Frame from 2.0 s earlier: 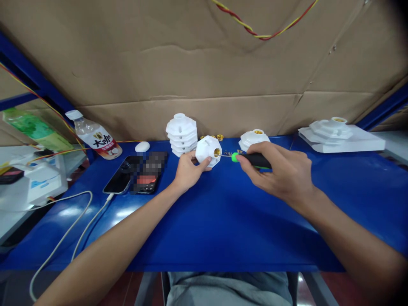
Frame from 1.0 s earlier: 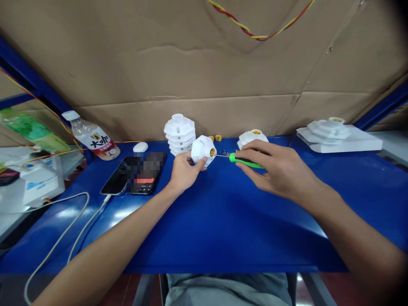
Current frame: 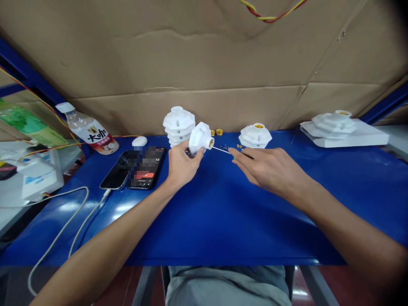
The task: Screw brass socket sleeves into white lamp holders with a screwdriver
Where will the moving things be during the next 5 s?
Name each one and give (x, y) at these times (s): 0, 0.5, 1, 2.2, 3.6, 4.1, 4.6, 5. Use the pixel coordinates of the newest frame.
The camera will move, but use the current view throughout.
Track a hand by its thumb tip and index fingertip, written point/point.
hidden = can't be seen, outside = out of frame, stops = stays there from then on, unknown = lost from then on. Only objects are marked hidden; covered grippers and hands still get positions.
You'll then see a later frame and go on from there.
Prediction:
green and black screwdriver: (230, 153) (236, 158) (256, 139) (245, 142) (242, 149) (251, 135) (246, 137) (251, 139)
white octagonal lamp holder with brass sleeve: (201, 139) (201, 140) (205, 147) (217, 168) stops
left hand: (204, 149)/(203, 149) (204, 150)/(203, 147) (204, 151)/(202, 141) (208, 152)/(207, 145) (207, 155)/(208, 151) (207, 150)/(202, 153) (207, 142)/(210, 150) (211, 147)/(205, 157)
right hand: (239, 159)/(232, 151) (236, 160)/(227, 153) (258, 146)/(255, 137) (246, 141)/(250, 139) (242, 149)/(248, 148) (249, 141)/(251, 130) (249, 134)/(253, 149) (244, 144)/(249, 149)

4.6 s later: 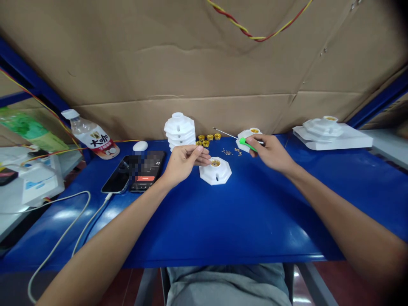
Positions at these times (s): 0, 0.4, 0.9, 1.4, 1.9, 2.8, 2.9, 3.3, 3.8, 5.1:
green and black screwdriver: (242, 141) (247, 142) (241, 150) (243, 143) (232, 150) (228, 156) (227, 157) (227, 158) (227, 157) (240, 141)
white octagonal lamp holder with brass sleeve: (215, 170) (215, 170) (215, 170) (215, 170) (215, 170) (215, 170) (215, 170) (215, 170) (215, 170) (212, 162)
left hand: (206, 145)/(208, 153) (210, 150)/(204, 160) (205, 144)/(198, 166) (206, 144)/(201, 166) (224, 165)/(219, 162) (196, 143)/(190, 145) (196, 143)/(190, 145) (198, 144)/(192, 146) (200, 145)/(194, 146) (215, 170)/(207, 148)
right hand: (245, 138)/(249, 152) (241, 147)/(246, 152) (240, 156)/(241, 158) (235, 150)/(238, 154) (220, 158)/(222, 162) (229, 160)/(223, 155) (229, 161)/(223, 157) (229, 161)/(222, 155) (229, 161)/(223, 155) (240, 146)/(239, 141)

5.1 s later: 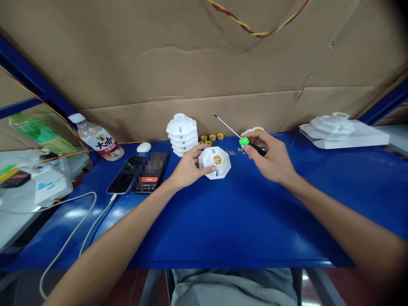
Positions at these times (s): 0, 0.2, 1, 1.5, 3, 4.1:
green and black screwdriver: (244, 141) (241, 144) (238, 148) (238, 152) stops
white octagonal lamp holder with brass sleeve: (215, 162) (218, 170) (219, 174) (218, 174) (222, 162) (218, 162)
left hand: (218, 171)/(210, 148) (222, 175)/(211, 157) (217, 172)/(210, 158) (196, 159)/(201, 158) (219, 160)/(218, 159) (218, 158)/(218, 157)
right hand: (243, 146)/(242, 141) (241, 149)/(240, 144) (238, 151)/(236, 147) (230, 160)/(230, 157) (230, 160)/(232, 158) (227, 163)/(229, 161)

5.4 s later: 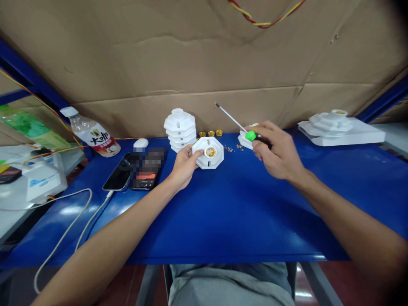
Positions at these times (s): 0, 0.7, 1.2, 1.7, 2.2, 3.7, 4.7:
green and black screwdriver: (250, 135) (251, 145) (243, 148) stops
right hand: (251, 141)/(240, 133) (256, 142)/(257, 141) (249, 147)/(246, 147) (245, 153)/(243, 153) (245, 152)/(241, 153) (251, 148)/(247, 150) (247, 148)/(244, 151)

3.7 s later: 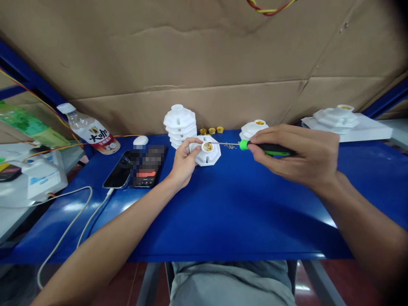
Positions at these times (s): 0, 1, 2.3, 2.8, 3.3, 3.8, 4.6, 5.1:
green and black screwdriver: (245, 144) (243, 146) (240, 147) (242, 144) (244, 145) (247, 142) (249, 137) (261, 143)
white octagonal lamp holder with brass sleeve: (206, 150) (214, 157) (214, 158) (214, 157) (214, 157) (214, 159) (214, 158) (212, 155)
left hand: (204, 146)/(202, 142) (208, 150)/(208, 148) stops
right hand: (253, 145)/(249, 147) (249, 145)/(246, 148) (246, 150)/(243, 152) (249, 145)/(248, 145) (252, 146)/(247, 145) (253, 143)/(251, 139) (255, 137)/(255, 133) (269, 144)/(270, 142)

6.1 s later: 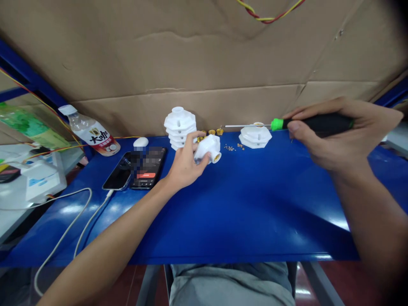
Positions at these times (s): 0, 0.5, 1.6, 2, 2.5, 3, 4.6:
green and black screwdriver: (280, 124) (269, 125) (267, 128) (267, 128) (267, 128) (268, 127) (240, 156)
white octagonal lamp holder with brass sleeve: (208, 150) (220, 161) (221, 162) (221, 162) (219, 162) (218, 159) (201, 156)
left hand: (211, 158)/(207, 136) (223, 179)/(230, 173) (218, 161)/(225, 165) (218, 163)/(222, 165) (221, 177)/(222, 160) (209, 169)/(218, 163) (200, 150)/(202, 155)
right hand: (286, 124)/(292, 118) (274, 125)/(278, 121) (268, 127)/(275, 124) (269, 127)/(273, 124) (270, 126)/(275, 124) (272, 126)/(277, 123) (249, 161)/(243, 165)

